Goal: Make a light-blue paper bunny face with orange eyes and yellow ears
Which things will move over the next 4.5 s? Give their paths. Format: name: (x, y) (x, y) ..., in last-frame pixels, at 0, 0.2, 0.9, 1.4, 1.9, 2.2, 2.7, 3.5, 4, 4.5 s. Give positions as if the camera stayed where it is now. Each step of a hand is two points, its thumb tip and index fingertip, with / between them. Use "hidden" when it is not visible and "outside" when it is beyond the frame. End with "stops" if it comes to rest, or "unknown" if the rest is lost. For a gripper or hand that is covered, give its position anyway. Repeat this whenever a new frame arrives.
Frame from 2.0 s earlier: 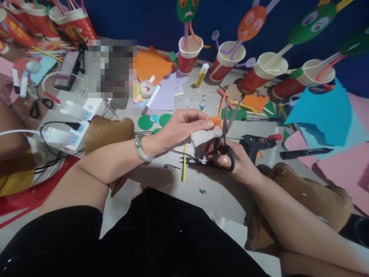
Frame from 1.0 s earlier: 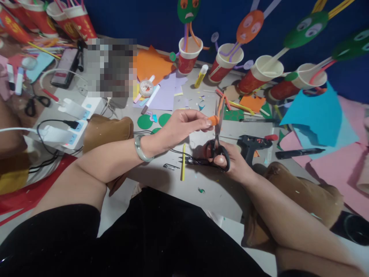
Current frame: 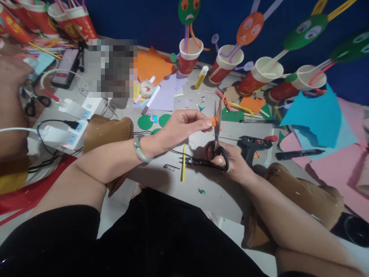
left hand: (218, 122)/(208, 129) (218, 121)/(208, 128) (217, 121)/(207, 127) (214, 122)/(206, 127) (217, 122)/(206, 126) (215, 125)/(206, 128) (212, 125)/(204, 127) (211, 123)/(203, 127) (210, 122)/(202, 126) (212, 126)/(205, 128)
right hand: (214, 158)/(212, 159) (213, 158)/(212, 159) (212, 158)/(213, 160) (213, 160)/(214, 161) (212, 160)/(213, 160) (212, 160)/(213, 161) (212, 161)/(214, 162) (213, 161)/(214, 162) (212, 163)/(215, 163) (214, 166)/(212, 163)

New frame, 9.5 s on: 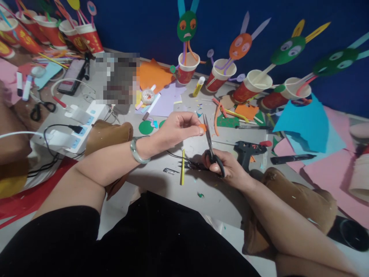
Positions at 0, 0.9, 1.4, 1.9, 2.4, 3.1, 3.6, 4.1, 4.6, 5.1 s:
left hand: (206, 131)/(197, 132) (209, 129)/(201, 132) (206, 130)/(200, 133) (205, 130)/(198, 133) (204, 131)/(197, 132) (203, 129)/(195, 130) (206, 129)/(198, 131) (202, 129)/(195, 132) (202, 128)/(194, 129) (200, 116)/(197, 128)

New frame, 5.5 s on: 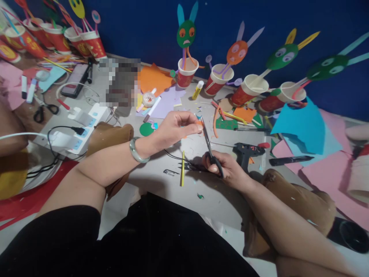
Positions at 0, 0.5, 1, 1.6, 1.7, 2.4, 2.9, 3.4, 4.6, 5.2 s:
black-handled scissors: (209, 150) (221, 146) (209, 153) stops
small orange paper piece: (199, 125) (201, 122) (197, 115) (204, 128) (205, 129) (205, 132) (205, 132) stops
left hand: (208, 128)/(198, 131) (198, 120)/(199, 128) (197, 112)/(195, 119) (209, 127)/(199, 135) (210, 128)/(200, 136) (215, 133)/(202, 140) (209, 133)/(201, 138) (203, 132)/(200, 137) (202, 130)/(199, 134) (204, 132)/(199, 135)
right hand: (208, 167)/(210, 169) (222, 160)/(215, 163) (209, 167)/(210, 169) stops

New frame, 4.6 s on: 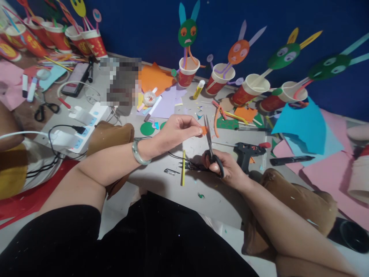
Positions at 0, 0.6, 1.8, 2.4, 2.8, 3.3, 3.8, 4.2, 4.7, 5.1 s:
small orange paper piece: (204, 130) (204, 129) (203, 128) (202, 127) (202, 127) (201, 126) (201, 125) (200, 124) (191, 134) (189, 138)
left hand: (203, 130)/(200, 134) (205, 132)/(200, 135) (200, 128)/(197, 132) (204, 129)/(198, 133) (201, 128)/(196, 132) (199, 127)/(196, 130) (199, 126)/(194, 128) (197, 124)/(195, 127) (185, 132)/(183, 135) (182, 135)/(179, 139)

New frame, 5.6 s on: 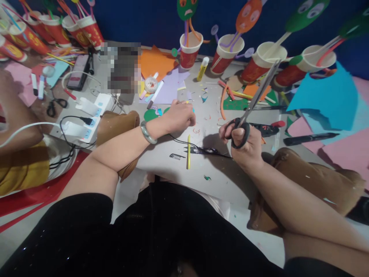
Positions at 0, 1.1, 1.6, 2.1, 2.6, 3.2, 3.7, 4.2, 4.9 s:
black-handled scissors: (244, 118) (188, 169) (186, 181) (187, 182) (189, 162) (219, 146) (212, 176) stops
left hand: (188, 120)/(192, 125) (189, 97)/(190, 100) (176, 105)/(179, 107) (189, 117)/(189, 121) (187, 110)/(190, 111) (185, 120)/(183, 127) (183, 124)/(192, 127) (187, 123)/(189, 127) (184, 120)/(184, 125)
right hand: (235, 130)/(227, 138) (195, 169)/(202, 166) (193, 184)/(196, 176) (190, 185)/(195, 179) (197, 165)/(204, 164) (226, 149)/(234, 146) (229, 170)/(221, 169) (208, 156)/(212, 148) (207, 122)/(205, 125)

